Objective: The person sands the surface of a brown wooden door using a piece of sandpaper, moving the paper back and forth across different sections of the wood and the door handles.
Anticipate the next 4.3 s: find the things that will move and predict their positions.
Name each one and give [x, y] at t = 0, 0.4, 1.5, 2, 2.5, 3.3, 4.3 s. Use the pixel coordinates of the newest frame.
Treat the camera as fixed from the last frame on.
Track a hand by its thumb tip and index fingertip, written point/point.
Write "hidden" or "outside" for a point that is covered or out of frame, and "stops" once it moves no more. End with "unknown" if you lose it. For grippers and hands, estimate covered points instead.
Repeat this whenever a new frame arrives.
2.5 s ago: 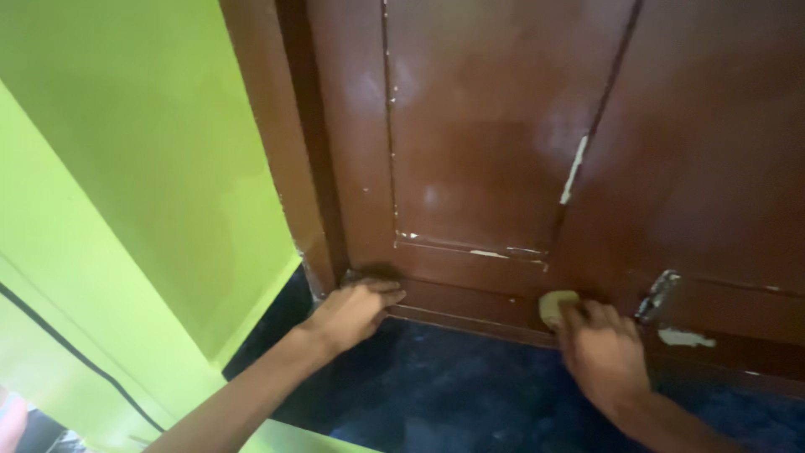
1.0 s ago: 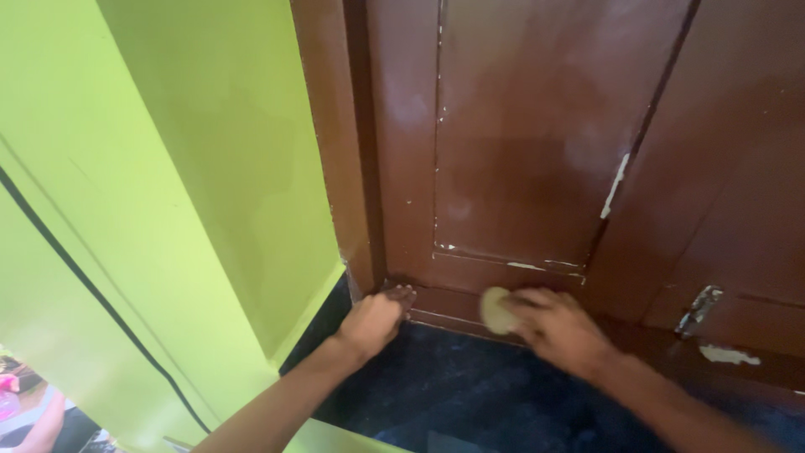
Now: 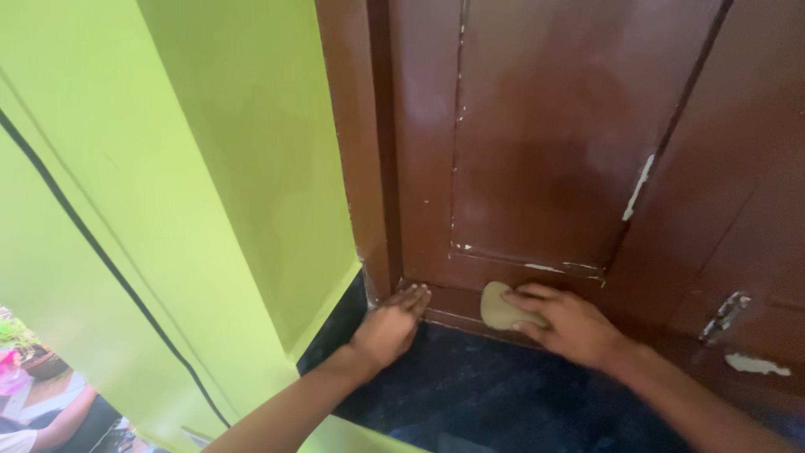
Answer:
tan oblong sanding pad: [507, 307] [471, 302] [454, 299] [453, 299] [463, 309] [470, 317] [540, 228]
left hand: [412, 319]/[426, 291] [407, 321]/[425, 293] [410, 317]/[424, 293] [411, 321]/[425, 296] [411, 320]/[426, 293] [419, 321]/[428, 296] [412, 318]/[417, 311]
right hand: [515, 330]/[497, 292] [486, 324]/[472, 290] [464, 323]/[454, 282] [459, 323]/[455, 285] [474, 338]/[463, 296] [483, 352]/[473, 308] [593, 256]/[543, 236]

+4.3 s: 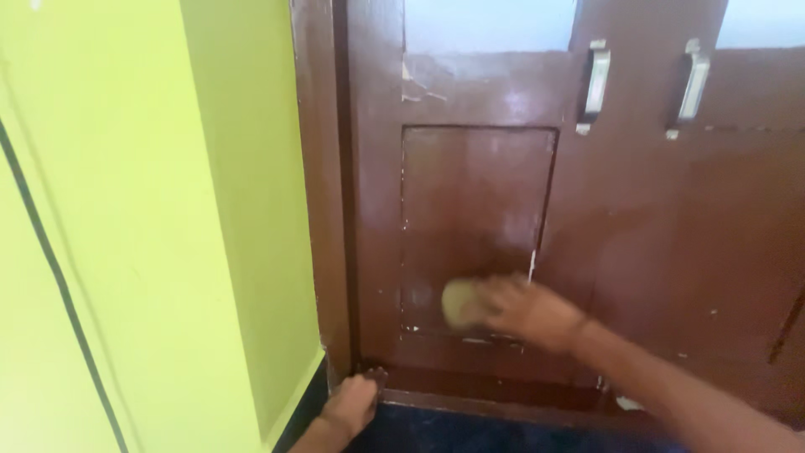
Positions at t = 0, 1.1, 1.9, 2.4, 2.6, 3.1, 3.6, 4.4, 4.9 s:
tan oblong sanding pad: [468, 303] [496, 162] [499, 159] [489, 177] [483, 206] [486, 194] [497, 160] [472, 214] [459, 162]
left hand: [368, 402]/[371, 395] [402, 153]/[384, 108] [400, 157]/[386, 114] stops
right hand: [508, 321]/[470, 309] [516, 202]/[509, 158] [517, 207]/[495, 172] [513, 213]/[489, 180] [518, 219]/[483, 187] [517, 209]/[494, 180] [525, 193]/[504, 162] [506, 229]/[472, 210] [486, 187]/[456, 160]

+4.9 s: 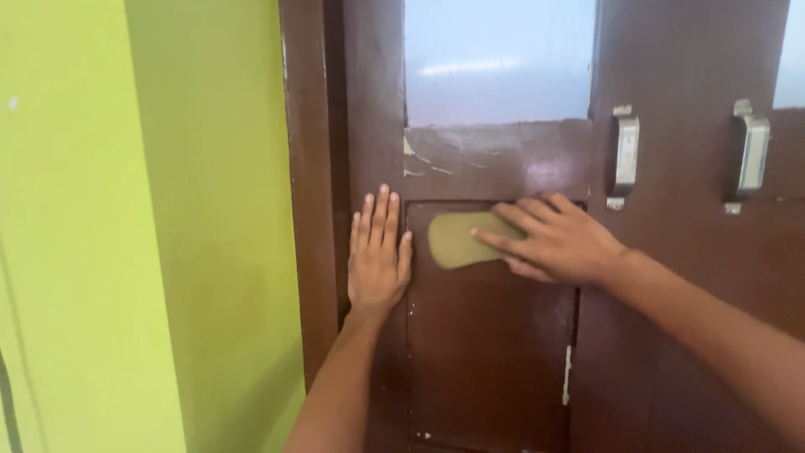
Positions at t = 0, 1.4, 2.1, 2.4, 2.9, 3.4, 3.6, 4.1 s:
tan oblong sanding pad: [473, 239] [539, 232] [486, 428] outside outside [443, 451] [389, 192] [381, 426]
left hand: [406, 234]/[391, 193] [410, 250]/[394, 202] [409, 283]/[397, 252] [411, 405]/[402, 361] outside outside outside outside
right hand: [506, 267]/[469, 237] [555, 268]/[549, 225] outside/[491, 432] outside outside outside/[463, 452] [392, 227]/[408, 184] [412, 450]/[398, 422]

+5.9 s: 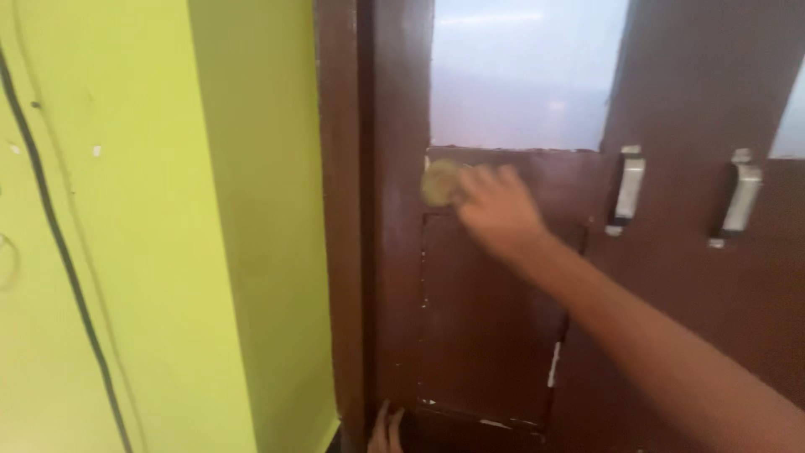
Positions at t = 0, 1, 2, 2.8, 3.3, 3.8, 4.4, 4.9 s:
tan oblong sanding pad: [444, 184] [487, 162] [713, 256] [711, 151] [685, 229] [672, 244] [679, 237] [790, 241]
left hand: [439, 435]/[411, 401] [450, 195]/[428, 148] [639, 171]/[638, 116] stops
right hand: [481, 213]/[468, 197] [517, 173]/[518, 153] [725, 280]/[726, 254] [700, 186]/[720, 147] [671, 251]/[687, 214] [665, 269]/[672, 236] [680, 267]/[681, 233] [801, 250]/[794, 254]

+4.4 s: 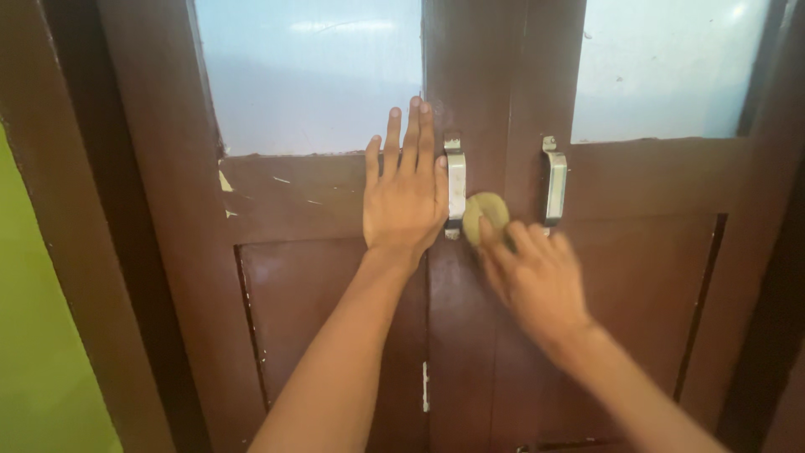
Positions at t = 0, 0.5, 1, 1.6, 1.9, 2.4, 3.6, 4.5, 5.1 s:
tan oblong sanding pad: [485, 221] [571, 209] [572, 212] [585, 215] [582, 232] [576, 177] [435, 221] [417, 371] outside
left hand: [440, 160]/[424, 105] [443, 161]/[427, 104] [435, 162]/[421, 106] [434, 158]/[420, 103] [436, 161]/[422, 106] [435, 167]/[426, 109] [381, 165]/[378, 154] [383, 182]/[387, 154] outside
right hand: [491, 250]/[485, 218] [579, 216]/[577, 220] [568, 229]/[574, 228] [593, 192]/[571, 195] [591, 216]/[563, 216] [564, 205]/[577, 171] [420, 238]/[444, 207] [407, 402]/[416, 373] outside

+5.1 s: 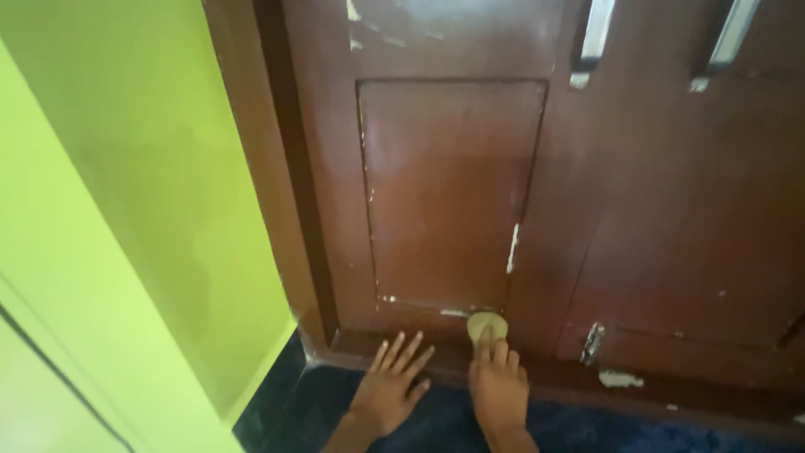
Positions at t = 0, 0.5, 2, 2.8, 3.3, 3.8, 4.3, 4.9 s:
tan oblong sanding pad: [487, 331] [474, 349] [449, 343] [528, 360] [478, 348] [524, 360] [523, 359] [473, 350]
left hand: [426, 378]/[427, 344] [424, 375]/[426, 342] [405, 368]/[411, 341] [404, 371]/[404, 338] [403, 369]/[404, 334] [405, 369]/[406, 332] [403, 357]/[400, 342] [399, 352]/[398, 342]
right hand: [476, 360]/[486, 327] [464, 382]/[478, 336] [463, 370]/[448, 336] [539, 382]/[524, 345] [489, 369]/[475, 337] [540, 398]/[517, 351] [535, 390]/[528, 340] [493, 375]/[476, 335]

